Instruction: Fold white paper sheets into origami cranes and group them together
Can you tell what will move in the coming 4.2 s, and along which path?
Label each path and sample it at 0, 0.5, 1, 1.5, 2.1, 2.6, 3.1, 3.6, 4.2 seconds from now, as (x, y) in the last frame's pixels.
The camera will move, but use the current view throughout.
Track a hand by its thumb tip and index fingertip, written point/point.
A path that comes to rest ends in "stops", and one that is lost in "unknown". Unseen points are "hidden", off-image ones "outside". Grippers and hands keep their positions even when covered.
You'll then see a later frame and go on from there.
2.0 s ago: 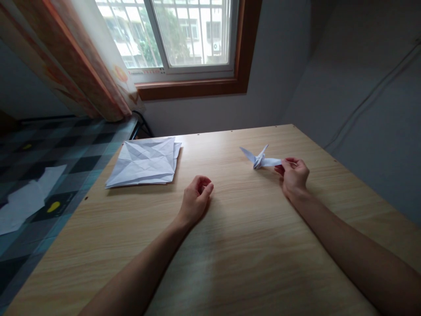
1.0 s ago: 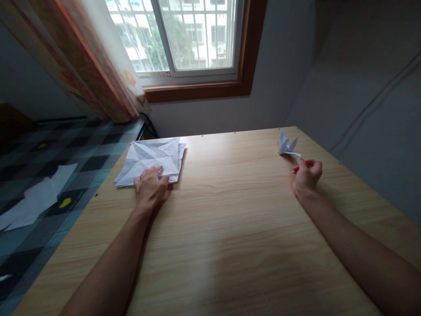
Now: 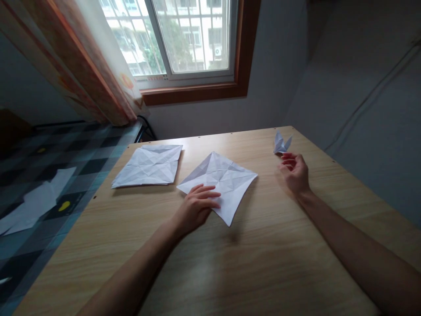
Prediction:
creased white paper sheet: (219, 183) (225, 198) (229, 198) (229, 199) (228, 196) (227, 195) (223, 189) stops
left hand: (212, 207)/(221, 211) (211, 214)/(216, 214) (226, 220)/(216, 188) (221, 229)/(215, 191) (192, 213)/(211, 197) (193, 213)/(210, 196) (201, 193)/(193, 201) (216, 203)/(219, 186) (215, 204)/(210, 183)
right hand: (279, 164)/(285, 156) (237, 219)/(227, 197) (234, 201)/(234, 184) (240, 199)/(238, 176) (262, 198)/(248, 182) (255, 191)/(245, 190) (246, 185)/(258, 192) (232, 196)/(221, 180) (239, 205)/(242, 177)

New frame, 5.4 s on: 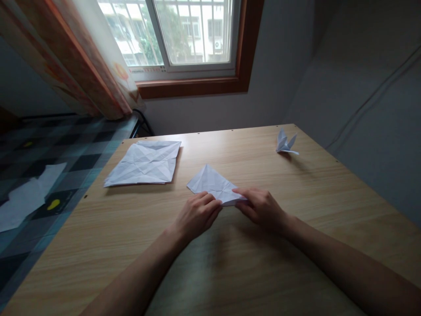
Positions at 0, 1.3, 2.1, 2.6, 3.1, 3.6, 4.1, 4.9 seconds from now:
creased white paper sheet: (214, 186) (221, 187) (217, 181) (230, 189) (223, 187) (225, 196) stops
left hand: (220, 207)/(222, 206) (219, 209)/(225, 202) (217, 203)/(220, 200) (215, 205)/(223, 209) (211, 193)/(213, 189) (218, 204)/(223, 191) (220, 207)/(225, 195) (221, 207)/(226, 193)
right hand: (239, 202)/(232, 192) (257, 195)/(248, 199) (249, 200)/(237, 183) (246, 199)/(247, 189) (242, 205)/(231, 205) (242, 209)/(231, 209) (243, 192)/(235, 187) (234, 210)/(227, 193)

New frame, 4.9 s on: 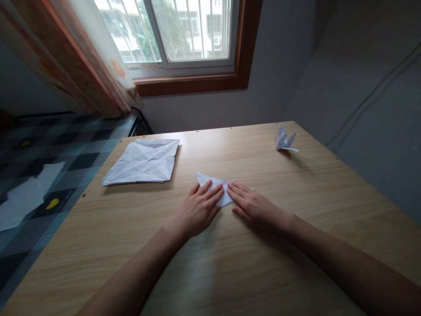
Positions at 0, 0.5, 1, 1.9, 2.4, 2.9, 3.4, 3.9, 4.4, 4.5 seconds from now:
creased white paper sheet: (222, 191) (223, 192) (222, 192) (222, 188) (228, 192) (234, 193) (237, 188) (231, 193) stops
left hand: (220, 206)/(225, 191) (215, 205)/(225, 192) (219, 211)/(225, 198) (215, 206)/(224, 198) (212, 190)/(209, 178) (216, 191)/(210, 188) (232, 208)/(219, 179) (241, 221)/(219, 176) (233, 213)/(217, 176) (233, 213)/(218, 176)
right hand: (233, 209)/(226, 191) (233, 205)/(242, 179) (227, 208)/(227, 183) (235, 203)/(235, 177) (256, 183)/(247, 167) (236, 193)/(240, 198) (239, 187)/(244, 191) (233, 213)/(229, 193) (233, 204)/(228, 191) (234, 201)/(230, 191)

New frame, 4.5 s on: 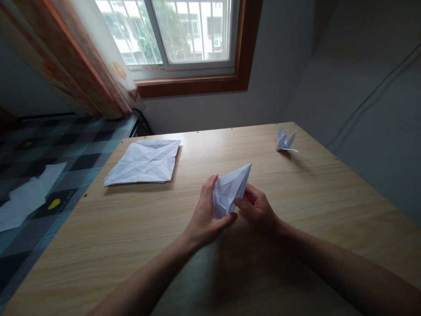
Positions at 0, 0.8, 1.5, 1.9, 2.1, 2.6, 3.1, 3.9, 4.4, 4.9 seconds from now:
creased white paper sheet: (230, 190) (228, 200) (230, 201) (229, 206) (229, 206) (231, 204) (232, 204) (224, 190) stops
left hand: (233, 213)/(218, 176) (217, 199)/(222, 180) (217, 208)/(222, 200) (225, 217)/(226, 209) (227, 222)/(226, 209) (228, 225)/(227, 207) (227, 223)/(226, 207) (225, 211)/(226, 202) (218, 204)/(221, 186) (217, 208)/(216, 185)
right hand: (234, 200)/(230, 191) (241, 193)/(233, 185) (240, 202)/(233, 195) (222, 216)/(218, 187) (224, 222)/(221, 187) (233, 229)/(228, 185) (238, 219)/(235, 184) (231, 200)/(224, 185) (231, 202)/(225, 184) (242, 197)/(235, 180)

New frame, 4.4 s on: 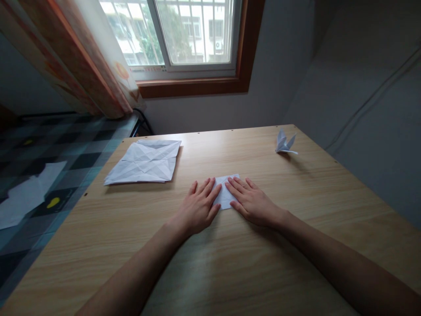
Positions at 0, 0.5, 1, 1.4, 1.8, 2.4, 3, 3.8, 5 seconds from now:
left hand: (218, 204)/(221, 186) (217, 208)/(217, 186) (220, 215)/(222, 197) (219, 210)/(220, 201) (215, 198)/(214, 201) (219, 206)/(224, 202) (221, 204)/(220, 194) (223, 211)/(218, 188) (225, 215)/(225, 194)
right hand: (231, 202)/(225, 184) (242, 197)/(235, 180) (242, 197)/(233, 189) (237, 207)/(237, 207) (238, 199)/(241, 203) (237, 199)/(230, 199) (231, 222)/(234, 221) (253, 192)/(238, 185) (240, 197)/(232, 199)

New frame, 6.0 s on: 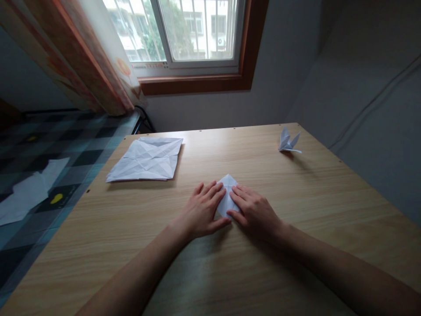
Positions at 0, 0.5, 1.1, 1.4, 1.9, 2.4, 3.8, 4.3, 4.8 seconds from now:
left hand: (230, 220)/(228, 193) (230, 222)/(227, 192) (230, 222)/(227, 192) (231, 222)/(227, 189) (229, 220)/(223, 182) (230, 216)/(224, 189) (222, 205)/(220, 208) (218, 203)/(231, 199) (215, 208)/(220, 200)
right hand: (230, 212)/(227, 196) (235, 198)/(233, 188) (239, 195)/(234, 181) (236, 212)/(236, 202) (242, 205)/(240, 198) (246, 196)/(241, 199) (228, 215)/(222, 206) (230, 211)/(222, 203) (239, 205)/(239, 208)

